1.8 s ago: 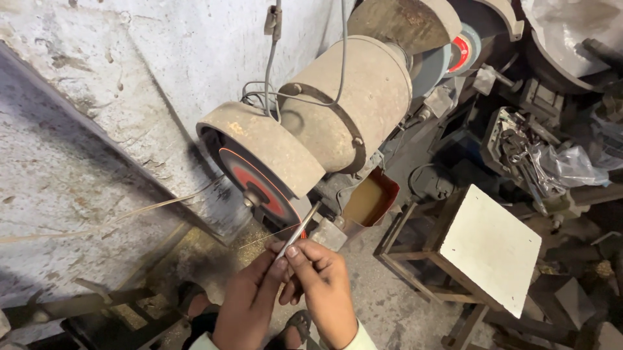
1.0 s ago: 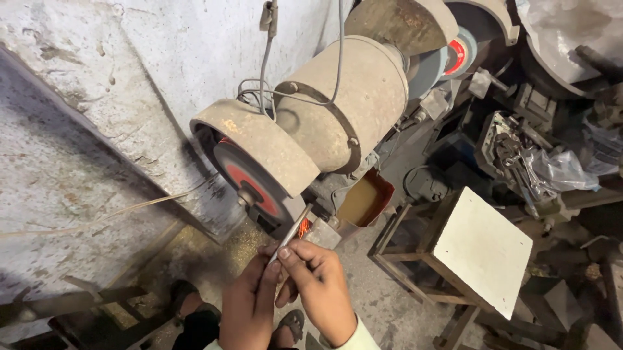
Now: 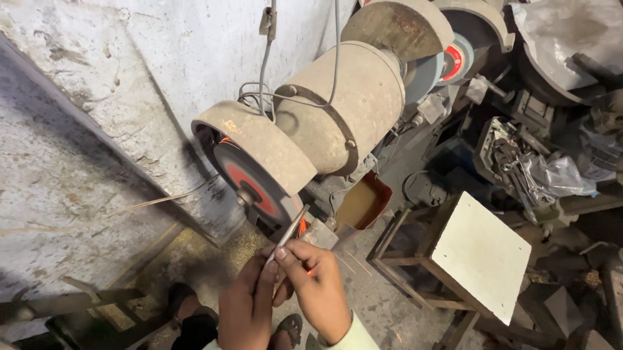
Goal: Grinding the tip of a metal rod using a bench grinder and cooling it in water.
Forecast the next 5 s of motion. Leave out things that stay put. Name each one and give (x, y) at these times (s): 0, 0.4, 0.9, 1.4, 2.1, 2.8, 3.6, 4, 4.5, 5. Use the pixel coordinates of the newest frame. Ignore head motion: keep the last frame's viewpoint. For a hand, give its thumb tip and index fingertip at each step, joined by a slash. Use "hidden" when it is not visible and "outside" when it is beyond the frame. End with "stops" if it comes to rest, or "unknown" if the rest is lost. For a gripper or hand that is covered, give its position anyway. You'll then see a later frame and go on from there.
left hand: (269, 264)/(272, 245) (275, 261)/(275, 243) (268, 270)/(270, 254) (267, 274)/(268, 257) (273, 261)/(274, 241) (270, 269)/(272, 255) (273, 264)/(277, 254) (272, 260)/(278, 261) (271, 264)/(276, 249) (270, 268)/(272, 258)

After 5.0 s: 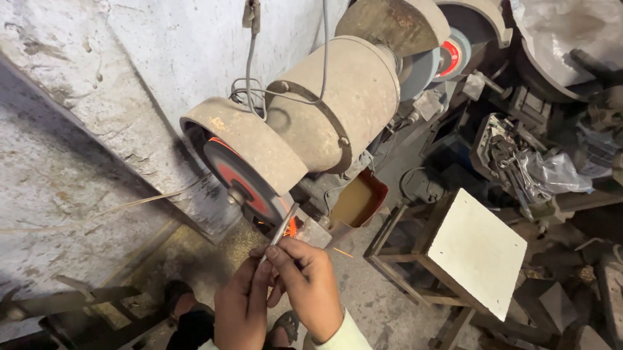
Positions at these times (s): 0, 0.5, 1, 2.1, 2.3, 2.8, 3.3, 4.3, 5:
left hand: (264, 264)/(267, 255) (261, 271)/(261, 255) (264, 266)/(266, 252) (264, 270)/(264, 255) (263, 269)/(266, 259) (266, 263)/(268, 247) (265, 266)/(264, 250) (263, 268)/(262, 250) (266, 263)/(268, 270)
right hand: (273, 252)/(257, 256) (269, 256)/(255, 263) (273, 252)/(260, 260) (269, 255)/(258, 263) (270, 255)/(260, 264) (275, 249)/(266, 265) (272, 251)/(263, 260) (272, 252)/(264, 265) (273, 246)/(266, 258)

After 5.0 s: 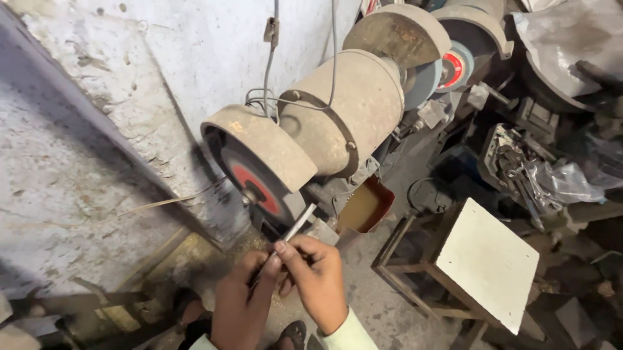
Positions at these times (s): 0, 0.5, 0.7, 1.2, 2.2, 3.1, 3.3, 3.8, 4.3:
left hand: (273, 262)/(275, 269) (271, 255)/(278, 269) (272, 255)/(274, 277) (273, 259)/(283, 251) (273, 264)/(274, 247) (276, 263)/(281, 262) (273, 260)/(278, 268) (270, 252)/(279, 254) (270, 253)/(273, 261)
right hand: (281, 245)/(274, 257) (283, 241)/(269, 244) (282, 241)/(267, 243) (282, 246)/(267, 249) (280, 249)/(268, 258) (286, 244)/(269, 243) (287, 242)/(274, 244) (283, 242)/(272, 245) (282, 243)/(273, 249)

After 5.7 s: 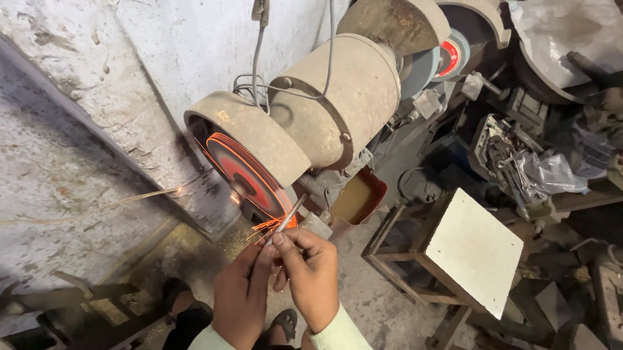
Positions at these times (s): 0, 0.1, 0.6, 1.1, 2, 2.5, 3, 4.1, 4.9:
thin metal rod: (281, 227) (281, 227) (279, 229) (276, 232) (282, 231) (283, 231) (277, 234) (283, 231) (276, 241)
left hand: (268, 249)/(273, 246) (267, 250)/(272, 249) (267, 254)/(273, 249) (264, 258)/(273, 265) (267, 257)/(272, 253) (269, 255)/(272, 251) (265, 260)/(270, 260) (267, 256)/(271, 254) (270, 262)/(275, 271)

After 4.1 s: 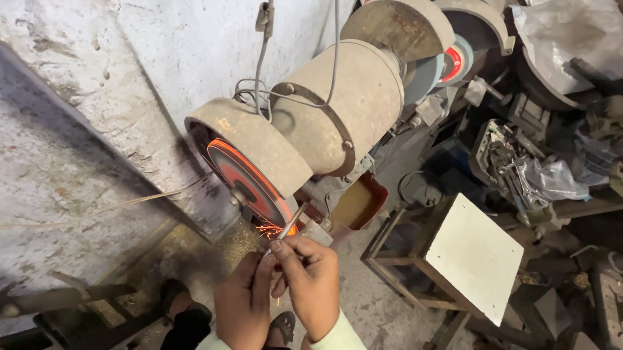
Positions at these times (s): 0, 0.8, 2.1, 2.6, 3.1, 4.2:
left hand: (267, 258)/(271, 256) (270, 264)/(275, 274) (272, 254)/(280, 250) (271, 258)/(275, 244) (268, 262)/(278, 255) (270, 258)/(276, 249)

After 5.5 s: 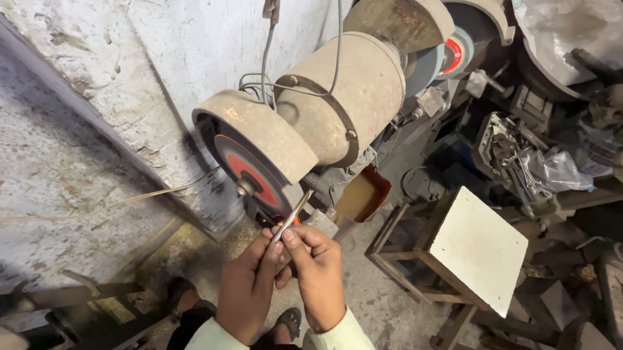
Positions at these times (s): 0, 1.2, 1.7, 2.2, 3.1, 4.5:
thin metal rod: (286, 225) (288, 225) (292, 225) (368, 231) hidden (291, 243)
left hand: (278, 245)/(285, 243) (275, 249)/(280, 238) (283, 247)/(290, 252) (289, 286)/(271, 252) (266, 297)/(258, 279) (276, 289)/(283, 275)
right hand: (289, 231)/(274, 234) (286, 234)/(270, 239) (295, 233)/(279, 236) (374, 224)/(362, 225) (370, 202)/(370, 202) (289, 250)/(279, 249)

